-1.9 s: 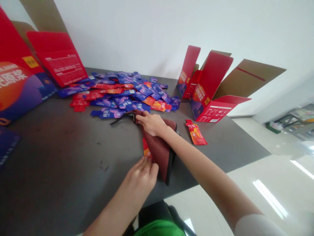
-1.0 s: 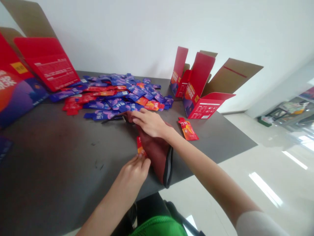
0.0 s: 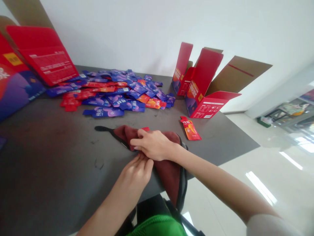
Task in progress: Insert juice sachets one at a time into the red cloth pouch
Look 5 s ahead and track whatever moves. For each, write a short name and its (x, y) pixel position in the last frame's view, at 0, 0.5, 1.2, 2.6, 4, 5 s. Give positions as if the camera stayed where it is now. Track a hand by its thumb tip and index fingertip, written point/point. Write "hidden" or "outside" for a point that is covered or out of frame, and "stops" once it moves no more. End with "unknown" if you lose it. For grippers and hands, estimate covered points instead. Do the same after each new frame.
reddish-brown cloth pouch with black trim: (166, 165) (161, 149) (162, 147) (160, 142) (159, 143) (302, 174)
red-orange juice sachet: (146, 133) (144, 146) (145, 146) (146, 147) (145, 144) (199, 133)
left hand: (143, 166)/(152, 166) (142, 168)/(151, 168) (143, 167)/(151, 167) (144, 167)/(152, 167) (147, 165)/(153, 166) (209, 126)/(202, 115)
right hand: (136, 146)/(134, 144) (138, 122)/(135, 120) (136, 123)/(134, 121) (139, 119)/(137, 117) (139, 120)/(137, 118) outside

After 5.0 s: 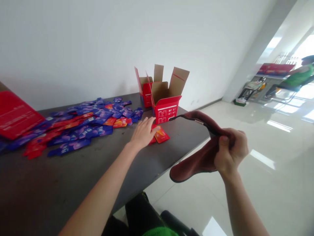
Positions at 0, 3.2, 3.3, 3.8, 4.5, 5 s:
reddish-brown cloth pouch with black trim: (209, 146) (179, 144) (167, 150) (115, 192) (113, 180) (120, 172)
red-orange juice sachet: (152, 138) (140, 135) stops
red-orange juice sachet: (121, 123) (121, 123) (113, 172) (105, 183) (109, 174) (111, 174)
left hand: (159, 129)/(155, 121) (103, 154)/(99, 148) (103, 176)/(102, 160) (82, 216)/(108, 189) (85, 207)/(104, 189) (91, 203)/(105, 189)
right hand: (223, 136)/(222, 131) (186, 140)/(189, 129) (174, 136)/(172, 128) (83, 179)/(82, 172) (79, 160)/(85, 158) (85, 164)/(89, 162)

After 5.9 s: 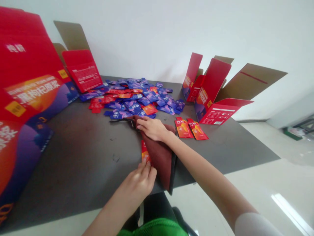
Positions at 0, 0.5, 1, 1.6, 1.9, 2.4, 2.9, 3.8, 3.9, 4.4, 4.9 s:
reddish-brown cloth pouch with black trim: (159, 151) (166, 162) (168, 174) (172, 170) (165, 157) (169, 174) (167, 172) (167, 176) (167, 173) (171, 176) (161, 154)
red-orange juice sachet: (145, 152) (147, 154) (150, 137) (147, 155) (147, 152) (145, 157) (145, 156) (149, 137) (144, 158) (150, 135) (146, 153)
left hand: (145, 174)/(153, 170) (146, 174)/(155, 167) (147, 174)/(153, 170) (147, 173)/(154, 170) (146, 172)/(154, 169) (141, 175)/(149, 164) (142, 176)/(149, 169) stops
right hand: (139, 126)/(139, 125) (137, 138)/(136, 137) (142, 156)/(143, 155) (145, 147)/(145, 146) (141, 132)/(141, 131) (143, 153)/(143, 152) (140, 142)/(139, 139) (140, 159)/(138, 157) (138, 150)/(136, 149) (142, 152)/(141, 150) (141, 125)/(140, 124)

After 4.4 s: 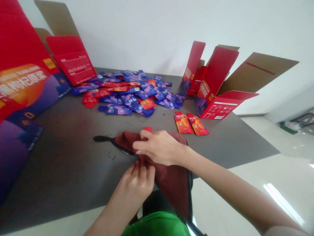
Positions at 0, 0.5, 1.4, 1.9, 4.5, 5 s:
reddish-brown cloth pouch with black trim: (169, 174) (159, 150) (165, 170) (188, 147) hidden (161, 189)
red-orange juice sachet: (147, 131) (143, 150) (144, 155) (152, 132) (191, 123) (191, 123)
red-orange juice sachet: (148, 104) (148, 104) (148, 104) (148, 104) (144, 156) (149, 142)
left hand: (142, 173)/(148, 166) (141, 173)/(148, 166) (142, 172)/(149, 167) (147, 155)/(148, 154) (128, 187)/(135, 173) (131, 191)/(140, 178)
right hand: (138, 150)/(137, 147) (137, 120)/(136, 119) (137, 151)/(136, 149) (195, 109)/(184, 107) unknown

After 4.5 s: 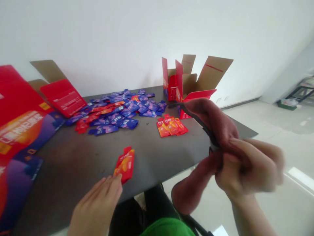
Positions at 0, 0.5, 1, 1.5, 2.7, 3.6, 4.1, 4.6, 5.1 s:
reddish-brown cloth pouch with black trim: hidden (141, 190) (139, 168) (146, 178) (142, 162) (148, 171) (149, 157) (148, 174) (154, 173)
red-orange juice sachet: (125, 165) (128, 152) (122, 164) (123, 167) (128, 162) (133, 158) (132, 159) (131, 164) (132, 162)
left hand: (110, 193)/(120, 181) (112, 195)/(125, 184) (117, 189)/(129, 180) (124, 183)/(132, 174) (127, 181)/(135, 180) (129, 179)/(137, 178) (131, 176)/(139, 175) (129, 177)/(137, 177) (132, 176)/(139, 172)

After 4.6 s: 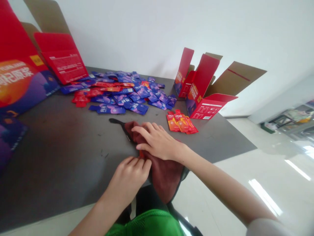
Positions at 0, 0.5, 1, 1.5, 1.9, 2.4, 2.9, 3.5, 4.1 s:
reddish-brown cloth pouch with black trim: (164, 167) (165, 166) (160, 165) (152, 145) (161, 167) (161, 168) (156, 152) (155, 148) (157, 148)
red-orange juice sachet: (142, 153) (144, 151) (139, 147) (138, 147) (137, 152) (139, 149) (140, 146) (141, 146) (141, 143)
left hand: (139, 166)/(146, 168) (143, 166)/(149, 163) (135, 167)/(143, 168) (137, 166)/(144, 165) (138, 165)/(144, 162) (136, 167)/(142, 169) (137, 164)/(144, 166) (138, 164)/(146, 165) (142, 161)/(148, 160)
right hand: (138, 148)/(136, 130) (141, 144)/(141, 143) (138, 130)/(137, 128) (133, 121)/(133, 120) (135, 149)/(134, 146) (133, 142)/(131, 138) (134, 124)/(134, 123) (135, 119)/(135, 117) (134, 125)/(134, 124)

